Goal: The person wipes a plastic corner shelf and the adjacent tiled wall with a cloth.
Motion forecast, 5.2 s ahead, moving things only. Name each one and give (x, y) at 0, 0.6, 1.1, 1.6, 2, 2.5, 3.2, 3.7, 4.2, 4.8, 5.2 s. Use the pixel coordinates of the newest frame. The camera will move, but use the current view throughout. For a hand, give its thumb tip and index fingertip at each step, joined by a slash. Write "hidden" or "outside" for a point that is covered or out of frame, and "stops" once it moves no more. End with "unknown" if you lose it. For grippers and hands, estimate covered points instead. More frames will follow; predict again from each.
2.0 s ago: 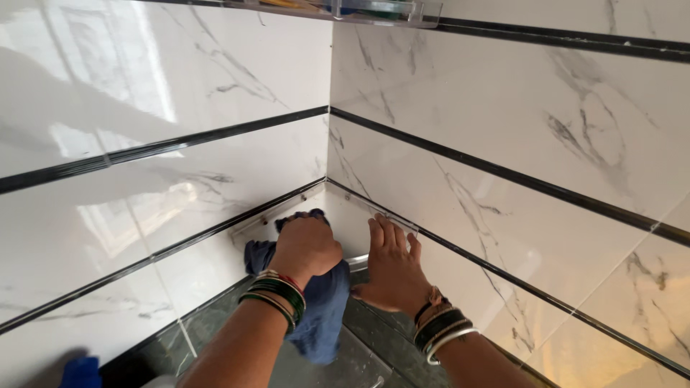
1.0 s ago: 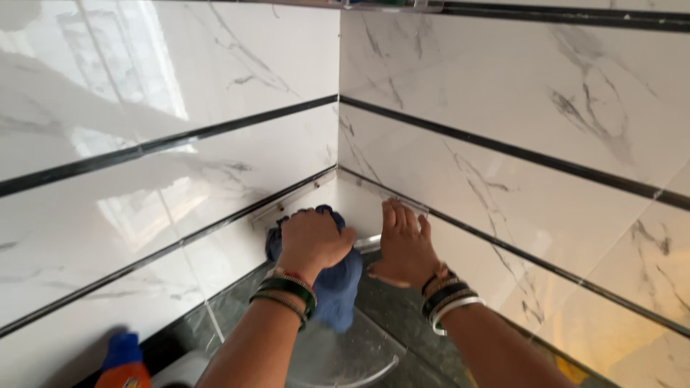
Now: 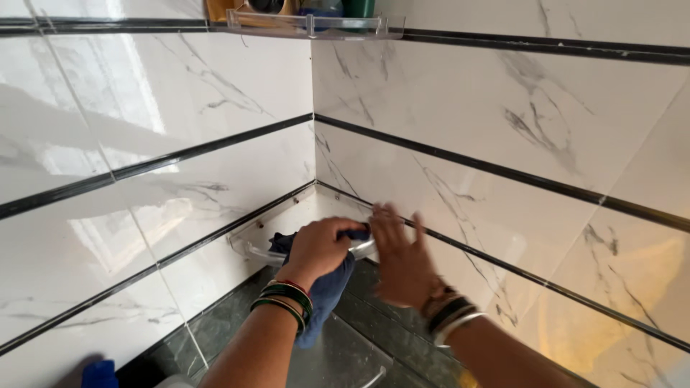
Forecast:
dark blue cloth: (326, 282) (348, 271) (348, 272) (358, 270) (358, 274) (337, 263) (337, 265) (363, 279) (358, 274) (341, 295) (340, 296)
left hand: (345, 241)/(357, 227) (364, 221)/(359, 202) (370, 232)/(370, 215) (389, 226)/(400, 226) (386, 224)/(382, 229) (383, 222)/(382, 228) (379, 229)/(384, 225) (387, 235)/(401, 237) (385, 239)/(401, 236) (332, 237)/(326, 234) (340, 231)/(354, 218)
right hand: (380, 289)/(373, 221) (435, 246)/(414, 192) (430, 245)/(414, 193) (435, 245)/(416, 193) stops

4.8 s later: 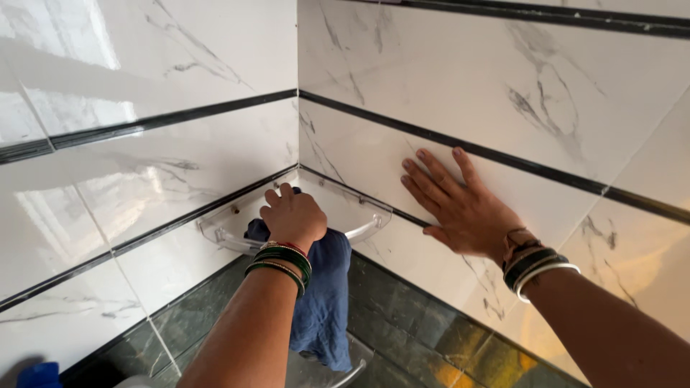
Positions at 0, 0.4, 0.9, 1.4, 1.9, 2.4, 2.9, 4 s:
dark blue cloth: (318, 280) (316, 281) (250, 258) (258, 271) (230, 252) (251, 265) (238, 250) (267, 255)
left hand: (311, 219)/(304, 215) (319, 212)/(335, 200) (233, 170)/(258, 149) (288, 217)/(283, 201) (297, 219)/(316, 194) (305, 200)/(299, 182) (292, 220)/(287, 223) (314, 213)/(307, 197)
right hand: (420, 232)/(401, 177) (421, 233)/(401, 177) (402, 232)/(387, 174) (365, 230)/(352, 166) stops

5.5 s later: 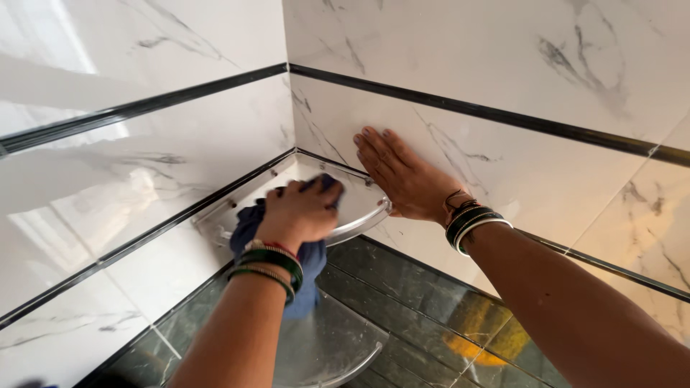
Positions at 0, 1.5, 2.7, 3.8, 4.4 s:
dark blue cloth: (293, 248) (286, 286) (292, 291) stops
left hand: (328, 212)/(339, 186) (310, 219)/(290, 218) (324, 247)/(317, 229) (314, 230)/(325, 237) (310, 235)/(328, 239)

